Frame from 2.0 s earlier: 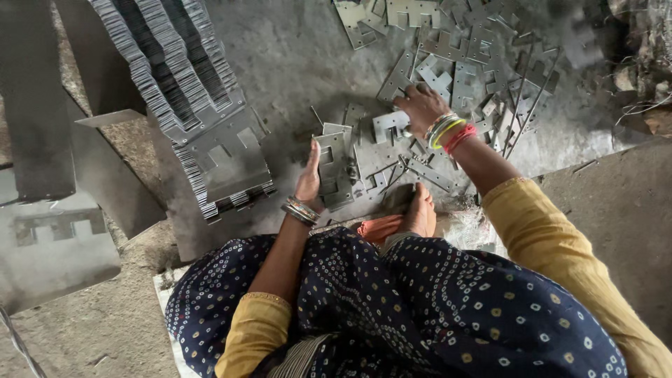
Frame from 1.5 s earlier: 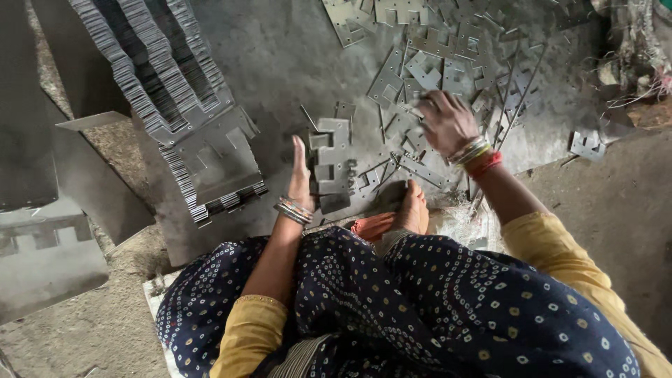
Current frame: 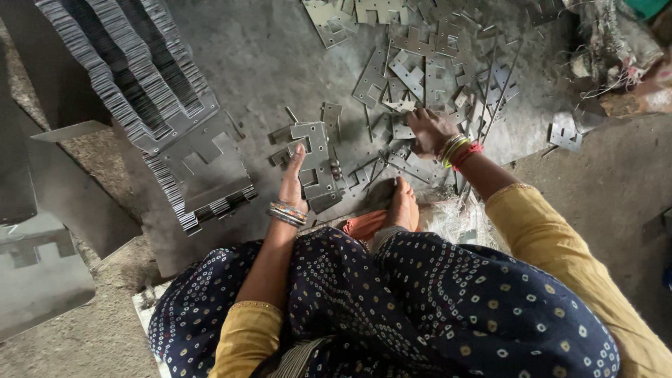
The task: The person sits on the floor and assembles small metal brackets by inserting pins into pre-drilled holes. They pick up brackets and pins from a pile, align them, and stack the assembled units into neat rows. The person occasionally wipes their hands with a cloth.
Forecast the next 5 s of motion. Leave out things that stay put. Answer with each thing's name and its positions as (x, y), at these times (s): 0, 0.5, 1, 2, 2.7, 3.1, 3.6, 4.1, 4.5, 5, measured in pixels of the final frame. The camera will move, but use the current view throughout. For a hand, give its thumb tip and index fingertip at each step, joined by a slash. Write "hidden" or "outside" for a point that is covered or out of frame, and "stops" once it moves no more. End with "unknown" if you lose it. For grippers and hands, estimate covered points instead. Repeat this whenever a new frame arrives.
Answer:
first bunch of notched metal plates: (315, 163) (318, 168) (317, 167) (326, 178) (317, 169) (309, 166) (295, 173) (103, 250) (65, 247) (164, 126)
notched metal hinge plate: (407, 134) (318, 160) (316, 161) hidden hidden hidden hidden hidden hidden hidden
left hand: (299, 153)/(302, 147) (301, 152)/(308, 147) (302, 152)/(307, 149) (315, 166)/(320, 161) (298, 165)/(298, 157) (278, 157)/(272, 145) (282, 160)/(301, 153) (99, 257)/(111, 226) (104, 252)/(72, 228) (177, 164)/(176, 147)
right hand: (414, 144)/(410, 116) (395, 130)/(387, 110) (392, 149)/(401, 124) (440, 95)/(458, 83) (383, 147)/(375, 127) (387, 113)/(396, 89) (342, 166)/(323, 166) (214, 163)/(186, 129) (210, 156)/(181, 131) (204, 95)/(211, 49)

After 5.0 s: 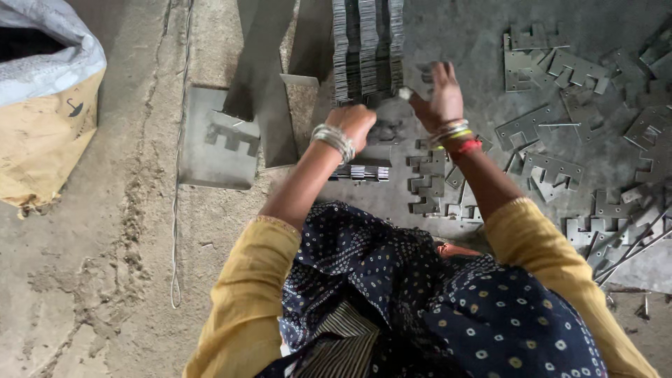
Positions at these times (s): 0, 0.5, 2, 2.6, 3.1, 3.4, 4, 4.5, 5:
long thin metal rods: (632, 244) (632, 244) (632, 244) (632, 244) (632, 244) (650, 232) outside (671, 225) (667, 234)
left hand: (360, 134)/(366, 123) (349, 124)/(311, 71) (340, 317)/(321, 312) outside outside (221, 366)/outside (408, 177)/(418, 166) (415, 204)/(423, 197) (416, 204)/(420, 198)
right hand: (404, 94)/(427, 64) (384, 118)/(429, 69) (529, 169)/(550, 152) (512, 160)/(531, 142) (550, 183)/(571, 172) (560, 200)/(590, 194) (617, 246)/(631, 251) outside (613, 267)/(629, 257)

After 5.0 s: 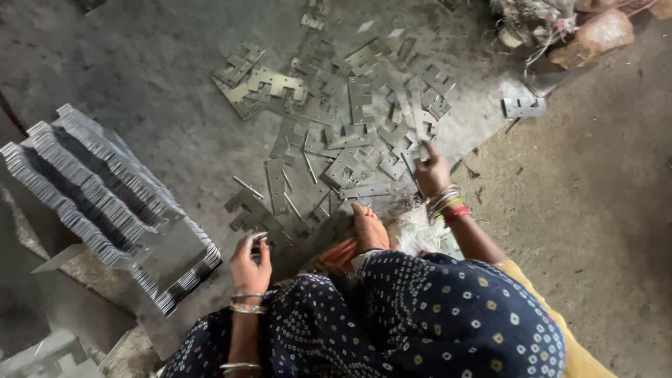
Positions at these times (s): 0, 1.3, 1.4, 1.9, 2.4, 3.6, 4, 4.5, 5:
long thin metal rods: (417, 121) (496, 146) (501, 147) (427, 156) (450, 93) (446, 102) stops
left hand: (263, 243)/(262, 235) (260, 236)/(256, 231) (261, 238)/(257, 233) (266, 237)/(262, 231) (260, 247)/(258, 242) (327, 189)/(316, 180) (292, 202)/(276, 197) (270, 198)/(271, 189) (279, 210)/(280, 198)
right hand: (417, 159)/(419, 144) (452, 196)/(453, 183) (475, 188)/(478, 180) (447, 225)/(452, 215) (460, 132)/(470, 116) (361, 106)/(358, 88) (360, 110)/(359, 98) (313, 202)/(297, 185) (324, 184)/(315, 163)

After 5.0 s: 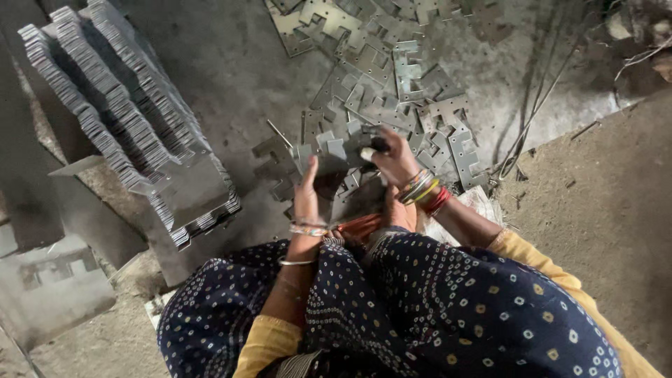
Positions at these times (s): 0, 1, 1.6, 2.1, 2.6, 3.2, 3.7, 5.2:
second bunch of notched metal plates: (330, 168) (330, 181) (329, 183) (324, 171) (319, 173) (310, 179) (314, 179) (303, 173)
notched metal hinge plate: (442, 113) (444, 117) (377, 150) (324, 167) hidden hidden hidden hidden
left hand: (310, 170)/(313, 158) (338, 184)/(325, 171) (315, 170)/(317, 162) (313, 176)/(315, 166) (305, 173)/(311, 166) (306, 167)/(322, 164) (306, 173)/(317, 165) (323, 183)/(281, 153)
right hand: (366, 156)/(362, 131) (463, 125)/(458, 95) (409, 137)/(395, 134) (387, 127)/(386, 106) (390, 125)/(390, 98) (391, 125)/(388, 98) (386, 130)/(391, 103) (420, 101)/(424, 72)

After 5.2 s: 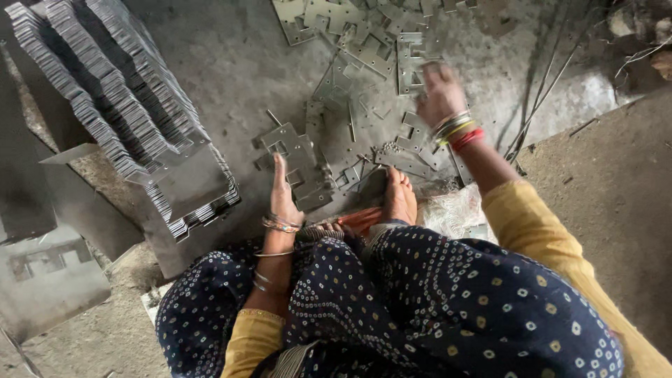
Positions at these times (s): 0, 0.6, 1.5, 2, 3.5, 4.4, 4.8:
second bunch of notched metal plates: (301, 168) (304, 170) (310, 168) (304, 167) (315, 172) (316, 171) (323, 172)
left hand: (322, 179)/(279, 147) (295, 162)/(300, 154) (291, 163)/(297, 153) (296, 158)/(299, 151) (318, 171)/(324, 165) (308, 164)/(319, 158) (311, 165)/(317, 159)
right hand: (420, 97)/(425, 67) (443, 95)/(457, 74) (421, 93)/(417, 86) (404, 114)/(429, 92) (445, 143)/(455, 121) (455, 160)/(464, 140) (403, 146)/(396, 147)

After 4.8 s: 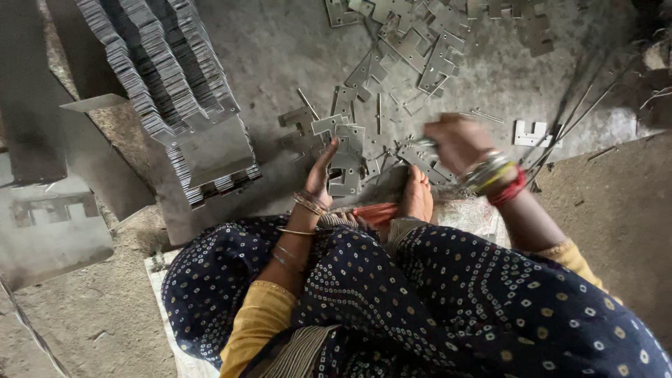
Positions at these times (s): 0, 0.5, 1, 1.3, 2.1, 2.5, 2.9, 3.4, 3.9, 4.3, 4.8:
second bunch of notched metal plates: (342, 155) (341, 150) (340, 146) (343, 153) (333, 150) (333, 149) (332, 150) (330, 151) (331, 152) (330, 168) (317, 160)
notched metal hinge plate: hidden (464, 131) (456, 131) (346, 132) (333, 147) hidden hidden hidden hidden hidden hidden
left hand: (333, 145)/(337, 141) (332, 142)/(337, 134) (324, 138)/(332, 131) (303, 141)/(319, 132) (310, 134)/(324, 126) (312, 135)/(330, 128) (312, 138)/(315, 131) (313, 145)/(314, 135) (306, 144)/(308, 135) (293, 160)/(303, 151) (295, 158)/(285, 141)
right hand: (432, 138)/(424, 138) (458, 144)/(476, 132) (452, 131)/(463, 120) (423, 139)/(419, 113) (467, 117)/(472, 104) (436, 128)/(433, 104) (421, 124)/(411, 102) (423, 109)/(419, 93) (381, 126)/(372, 110) (390, 81)/(362, 59) (390, 97)/(389, 87)

